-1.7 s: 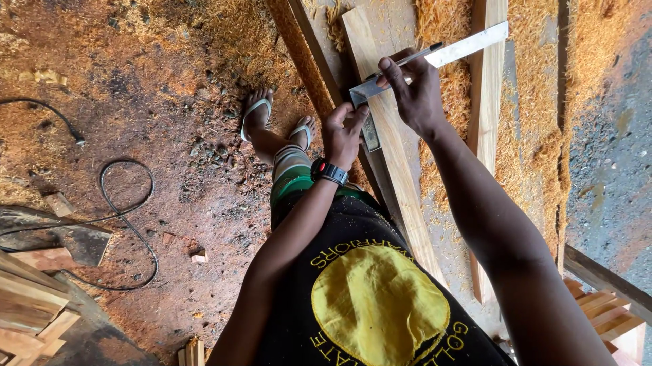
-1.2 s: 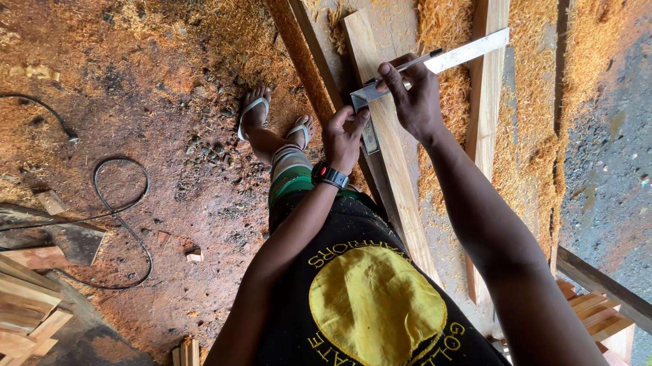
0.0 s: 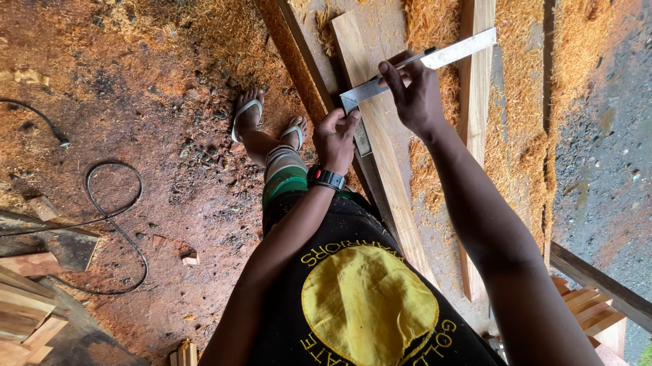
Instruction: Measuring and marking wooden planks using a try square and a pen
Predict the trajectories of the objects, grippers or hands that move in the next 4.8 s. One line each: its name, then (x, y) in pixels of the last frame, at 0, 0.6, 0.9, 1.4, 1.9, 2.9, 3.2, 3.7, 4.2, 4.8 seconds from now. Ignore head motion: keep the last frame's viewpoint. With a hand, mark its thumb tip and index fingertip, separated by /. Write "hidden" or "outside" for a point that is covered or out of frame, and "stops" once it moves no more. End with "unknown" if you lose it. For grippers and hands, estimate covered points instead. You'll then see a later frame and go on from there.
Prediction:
metal try square: (418, 65) (420, 65) (414, 49) (407, 20) (408, 23) (407, 21) (408, 22) (406, 22) (413, 21) (415, 21)
pen: (405, 63) (404, 65) (406, 49) (391, 17) (387, 15) (388, 13) (387, 14) (380, 19) (391, 12) (394, 9)
left hand: (356, 111)/(352, 119) (357, 112)/(353, 120) (353, 95)/(348, 103) (345, 68)/(344, 82) (346, 72)/(344, 91) (345, 71)/(345, 86) (346, 71)/(344, 89) (345, 71)/(339, 95) (350, 70)/(348, 89) (351, 69)/(348, 86)
right hand: (380, 65)/(383, 71) (379, 66)/(381, 74) (374, 49)/(375, 59) (356, 19)/(360, 30) (354, 17)/(358, 28) (352, 17)/(356, 31) (352, 18)/(357, 34) (349, 21)/(356, 35) (359, 16)/(366, 29) (362, 10)/(364, 26)

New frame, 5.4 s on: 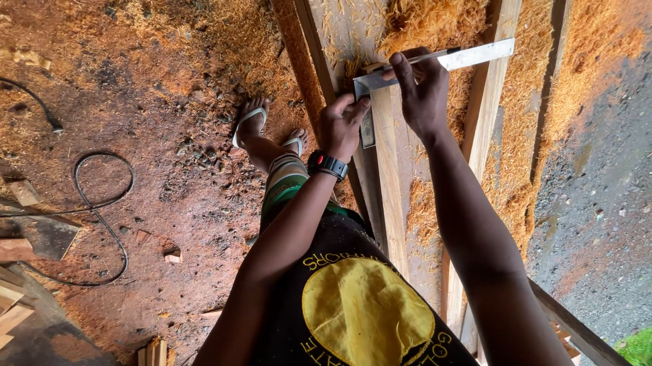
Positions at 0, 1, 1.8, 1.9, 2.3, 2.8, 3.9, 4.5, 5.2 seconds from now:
metal try square: (434, 64) (434, 64) (433, 63) (432, 64) (433, 72) (434, 73) (433, 73) (420, 39) (466, 60)
pen: (424, 57) (422, 57) (432, 53) (440, 52) (427, 63) (425, 69) (428, 65) (475, 131) (396, 254)
long wooden plank: (389, 173) (389, 173) (389, 173) (389, 173) (389, 173) (389, 173) (389, 173) (389, 173) (393, 258)
left hand: (370, 100)/(365, 107) (368, 98)/(365, 108) (366, 97)/(366, 109) (367, 97)/(366, 109) (370, 106)/(364, 116) (370, 109)/(364, 116) (369, 107)/(365, 117) (347, 78)/(344, 79) (384, 52)/(376, 47)
right hand: (393, 55)/(392, 66) (389, 55)/(389, 65) (406, 50)/(407, 58) (410, 49)/(410, 58) (395, 61)/(395, 69) (395, 66)/(394, 76) (398, 64)/(398, 72) (463, 120)/(442, 122) (378, 240)/(402, 242)

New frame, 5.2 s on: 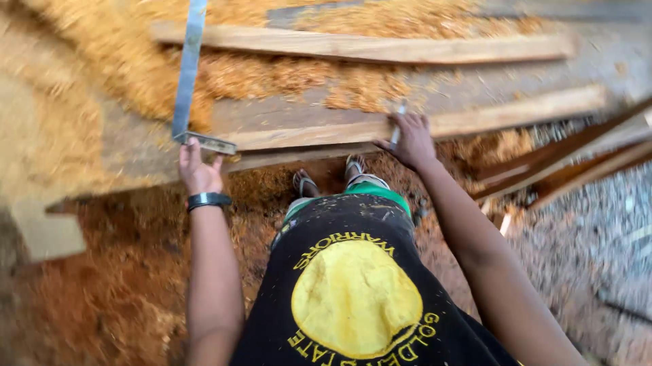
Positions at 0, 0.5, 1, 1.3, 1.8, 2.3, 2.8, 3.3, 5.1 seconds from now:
metal try square: (188, 73) (268, 20) (276, 25) stops
pen: (397, 124) (481, 159) (501, 143) (487, 120) (500, 126) (488, 124) (491, 121) (462, 62) (631, 176)
long wooden plank: (407, 124) (424, 119) (429, 120) (428, 121) (414, 132) (397, 135) (399, 133) (388, 132) (575, 113)
long curved wooden plank: (367, 48) (367, 48) (367, 48) (367, 48) (367, 48) (367, 48) (367, 48) (367, 48) (568, 108)
left hand: (192, 132)/(192, 133) (259, 73)/(243, 78) (333, 145)/(328, 115) (365, 139)/(358, 120) (362, 141)/(352, 157) (351, 142)/(339, 158) (357, 138)/(343, 159) (354, 142)/(344, 123) outside
right hand: (374, 141)/(386, 114) (480, 146)/(478, 138) (479, 142)/(488, 132) (472, 125)/(475, 113) (493, 113)/(482, 106) (476, 115)/(468, 114) (484, 111)/(475, 106) (441, 76)/(450, 56) (609, 179)/(642, 159)

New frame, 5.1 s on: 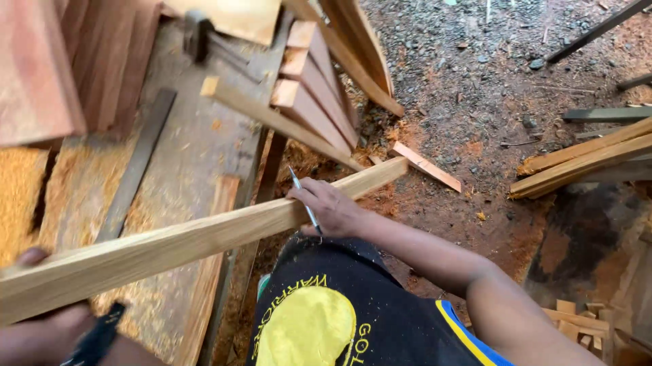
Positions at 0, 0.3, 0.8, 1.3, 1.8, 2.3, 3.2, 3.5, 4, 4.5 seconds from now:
pen: (306, 203) (338, 119) (372, 59) (371, 57) (355, 42) (254, 95) (349, 259) (284, 357) (206, 340) (294, 230)
long curved wooden plank: (214, 234) (235, 98) (323, 33) (358, 36) (327, 33) (353, 50) stops
curved tapered wooden plank: (280, 124) (280, 124) (280, 124) (280, 124) (280, 124) (253, 103) (355, 283) (348, 285) (194, 288) (163, 341)
left hand: (18, 261)/(25, 271) (269, 61)/(262, 54) (214, 169)/(212, 166) (179, 287)/(187, 283) (206, 267)/(212, 263) (235, 296)/(240, 292) (248, 310)/(252, 296) (283, 323)/(269, 290) (242, 291)/(226, 280) outside
right hand: (299, 225)/(288, 194) (324, 135)/(324, 105) (358, 77)/(362, 54) (367, 67)/(372, 59) (340, 45)/(344, 41) (236, 111)/(242, 94) (403, 306)/(379, 298) outside (123, 350)/(127, 332) (297, 270)/(279, 236)

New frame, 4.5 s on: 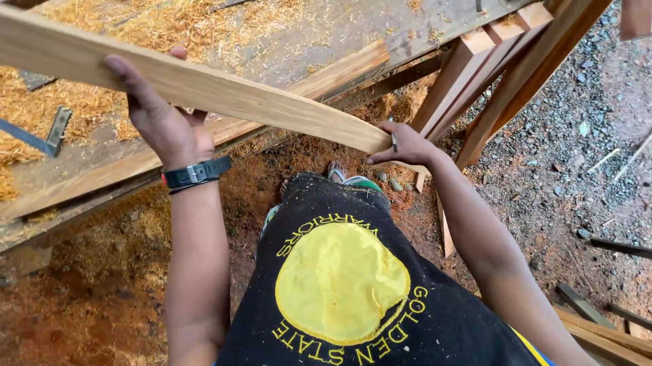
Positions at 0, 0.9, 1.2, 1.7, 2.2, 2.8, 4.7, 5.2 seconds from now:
pen: (393, 137) (414, 150) (439, 138) (459, 128) (524, 72) (528, 22) hidden hidden
long curved wooden plank: (517, 79) (517, 79) (517, 79) (517, 79) (517, 79) (491, 46) (564, 25) (564, 25)
curved tapered wooden plank: (239, 99) (297, 98) (357, 79) (421, 101) (446, 61) (456, 61) (459, 64) (468, 61)
left hand: (123, 69)/(148, 55) (330, 45)/(315, 32) outside (508, 37)/(500, 22) outside outside outside outside
right hand: (368, 164)/(369, 132) (386, 155)/(405, 133) (418, 138)/(440, 122) (440, 130)/(457, 117) (503, 58)/(521, 50) (508, 12)/(549, 4) unknown

